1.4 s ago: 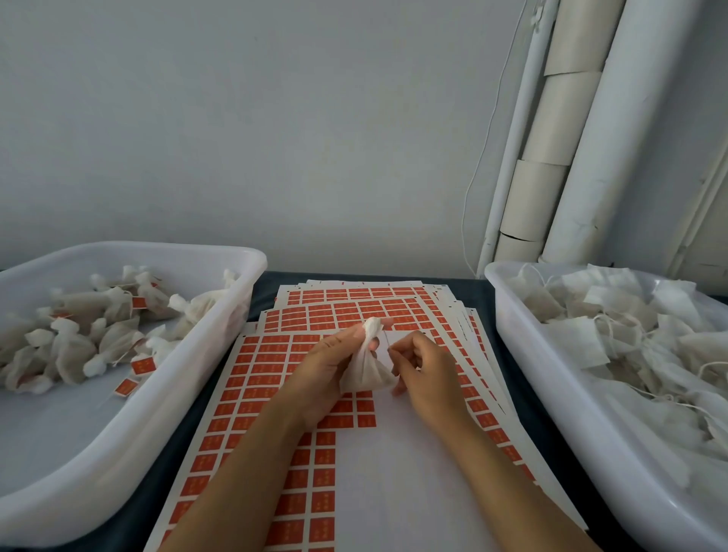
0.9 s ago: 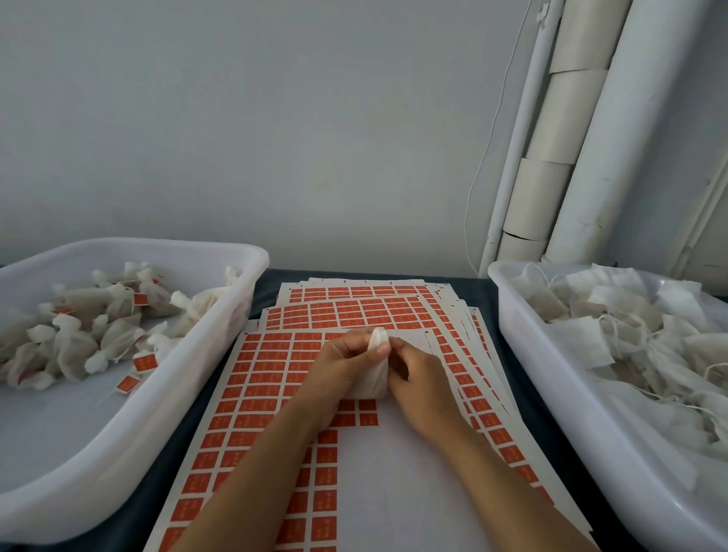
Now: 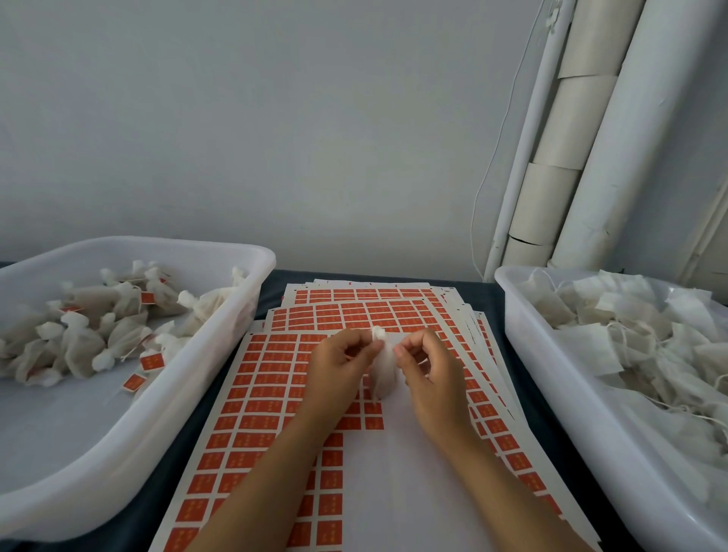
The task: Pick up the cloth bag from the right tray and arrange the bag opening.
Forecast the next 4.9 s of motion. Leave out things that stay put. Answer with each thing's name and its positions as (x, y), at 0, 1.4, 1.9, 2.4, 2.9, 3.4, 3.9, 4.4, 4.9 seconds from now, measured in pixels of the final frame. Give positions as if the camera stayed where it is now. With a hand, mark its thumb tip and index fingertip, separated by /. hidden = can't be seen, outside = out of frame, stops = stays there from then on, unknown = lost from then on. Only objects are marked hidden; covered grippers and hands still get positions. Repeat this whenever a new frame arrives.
left hand: (378, 339)/(385, 347) (387, 348)/(394, 347) (380, 348)/(384, 344) (374, 351)/(384, 347) (385, 350)/(387, 349) (394, 354)/(393, 359) (391, 352)/(388, 357) (383, 339)/(379, 357) (382, 341)/(378, 362)
right hand: (392, 346)/(395, 351) (389, 341)/(388, 338) (396, 340)/(388, 344) (386, 351)/(387, 342) (388, 351)/(391, 351) (392, 349)/(398, 342) (382, 363)/(392, 354) (412, 342)/(417, 347) (407, 345)/(419, 354)

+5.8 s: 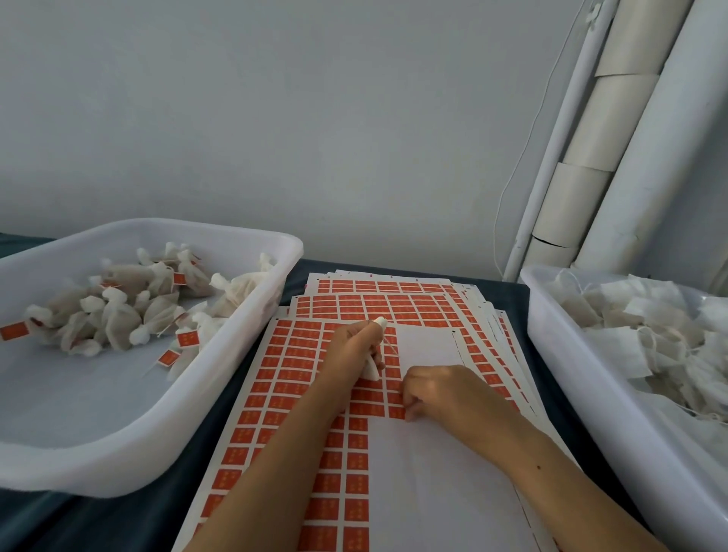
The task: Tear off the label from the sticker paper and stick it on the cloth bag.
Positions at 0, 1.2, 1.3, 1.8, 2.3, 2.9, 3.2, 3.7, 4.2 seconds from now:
right hand: (395, 406)/(385, 390) (398, 415)/(386, 391) (397, 413)/(384, 388) (410, 440)/(400, 413) (404, 440)/(398, 416) (411, 437)/(400, 416) (395, 412)/(381, 396) (403, 437)/(395, 414) (384, 387)/(387, 386)

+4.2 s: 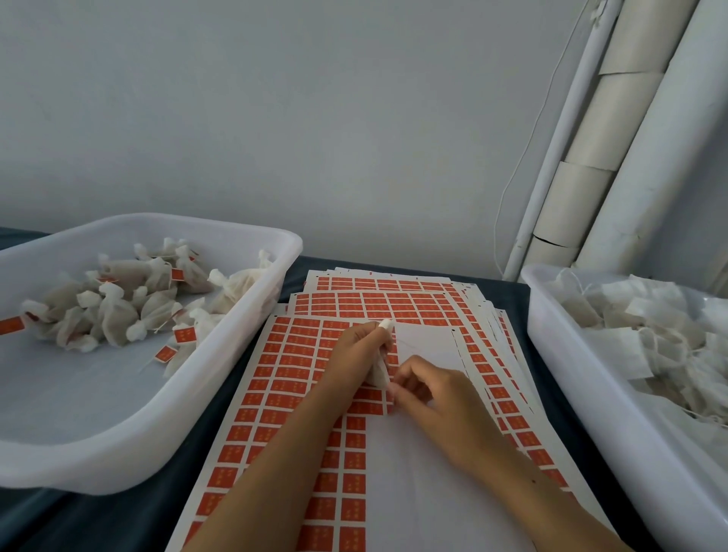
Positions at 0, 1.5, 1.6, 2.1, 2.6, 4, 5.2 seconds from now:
white cloth drawstring bag: (379, 366) (379, 372) (380, 373) (388, 380) stops
red sticker label: (382, 405) (428, 317) (437, 313) (423, 325) (412, 334) (407, 335) (417, 333)
left hand: (390, 325)/(394, 348) (393, 327)/(400, 319) (395, 328)/(402, 316) (410, 336)/(414, 310) (416, 342)/(423, 315) (407, 332)/(420, 317) (411, 326)/(423, 349)
right hand: (382, 385)/(385, 384) (442, 313)/(454, 296) (447, 312)/(460, 299) (431, 319)/(434, 314) (420, 324)/(426, 325) (412, 330)/(414, 325) (414, 328)/(412, 310)

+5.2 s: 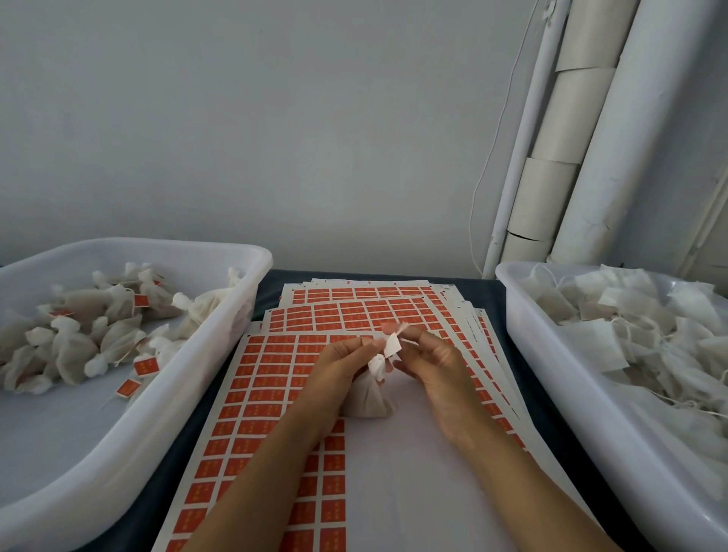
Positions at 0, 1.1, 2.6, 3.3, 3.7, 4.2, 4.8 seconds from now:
white cloth drawstring bag: (369, 394) (372, 398) (374, 402) (374, 398) (377, 397) (363, 396) (318, 299)
red sticker label: (392, 344) (400, 351) (391, 359) (391, 353) (392, 352) (368, 324) (335, 287)
left hand: (386, 337)/(400, 360) (391, 353)/(396, 362) (391, 358)/(401, 368) (383, 348)/(395, 368) (387, 344)/(398, 366) (363, 419)/(368, 383) (326, 314)/(318, 311)
right hand: (389, 338)/(386, 320) (402, 341)/(402, 340) (388, 352)/(393, 372) (383, 355)/(390, 373) (393, 353)/(392, 371) (390, 360)/(387, 384) (324, 311)/(333, 301)

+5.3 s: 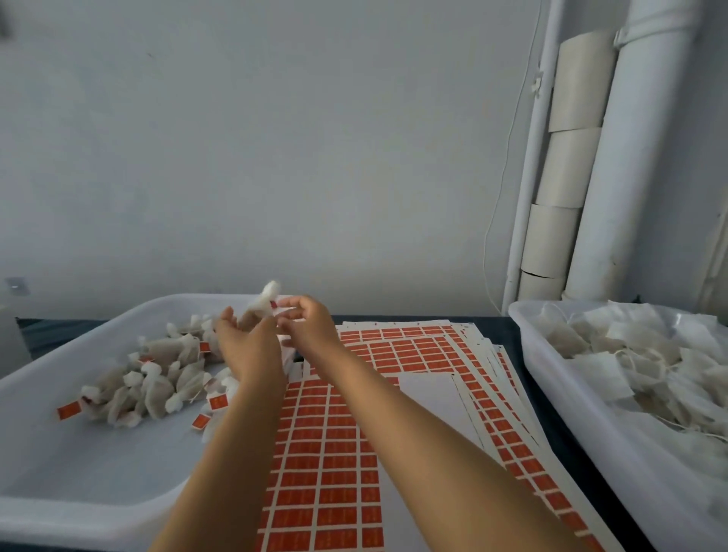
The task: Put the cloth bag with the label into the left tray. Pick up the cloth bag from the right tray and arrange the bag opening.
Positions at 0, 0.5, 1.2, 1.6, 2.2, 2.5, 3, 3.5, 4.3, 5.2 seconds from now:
white cloth drawstring bag: (260, 307) (239, 359) stops
red sticker label: (274, 305) (253, 349) stops
white cloth drawstring bag: hidden hidden hidden (569, 293) (410, 403) (417, 395) (418, 389) (399, 401) (393, 395) (412, 407)
left hand: (268, 316)/(231, 304) (370, 314)/(369, 299) (503, 356)/(506, 346) (483, 345)/(485, 338) (368, 392)/(378, 389) (421, 381)/(415, 366) (439, 395)/(437, 382) (415, 377)/(414, 385) (393, 363)/(412, 362) (411, 380)/(403, 384)
right hand: (279, 317)/(276, 307) (409, 288)/(395, 288) (584, 353)/(605, 337) (573, 289)/(579, 291) (410, 380)/(408, 370) (413, 375)/(411, 364) (436, 365)/(429, 367) (421, 389)/(428, 398) (417, 383)/(421, 388) (419, 379)/(423, 382)

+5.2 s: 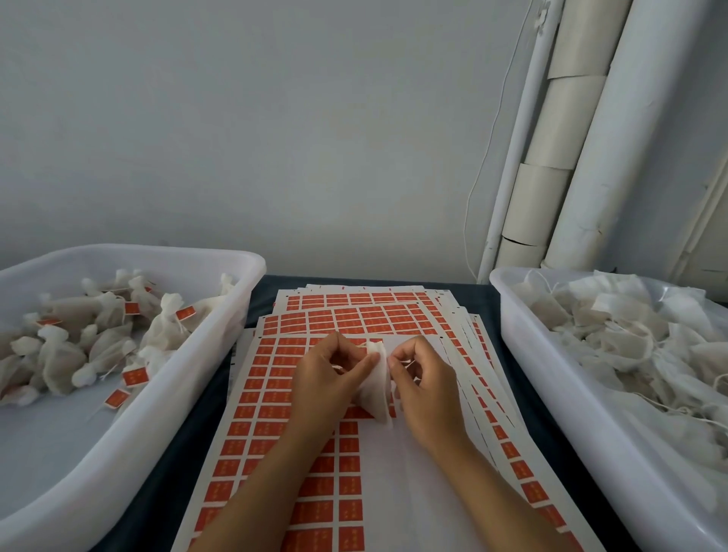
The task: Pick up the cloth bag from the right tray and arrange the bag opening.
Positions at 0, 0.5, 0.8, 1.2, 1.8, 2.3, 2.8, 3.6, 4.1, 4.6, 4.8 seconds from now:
white cloth drawstring bag: (374, 385) (380, 379) (375, 386) (377, 386) (384, 390) (388, 393) (384, 400) (376, 408) (379, 402) (382, 378) (378, 389)
left hand: (375, 354)/(366, 359) (384, 361)/(382, 346) (378, 359)/(384, 354) (380, 361)/(388, 358) (379, 362)/(378, 361) (383, 371)/(387, 367) (381, 369)/(388, 366) (377, 369)/(382, 371) (384, 366)/(389, 372) (402, 381)/(394, 355) (389, 364)/(388, 360)
right hand: (385, 353)/(389, 357) (375, 359)/(378, 354) (374, 359)/(380, 356) (382, 341)/(376, 335) (382, 354)/(383, 355) (391, 349)/(390, 347) (386, 371)/(381, 361) (378, 375)/(376, 374) (385, 361)/(393, 365) (392, 360)/(383, 348) (384, 360)/(384, 354)

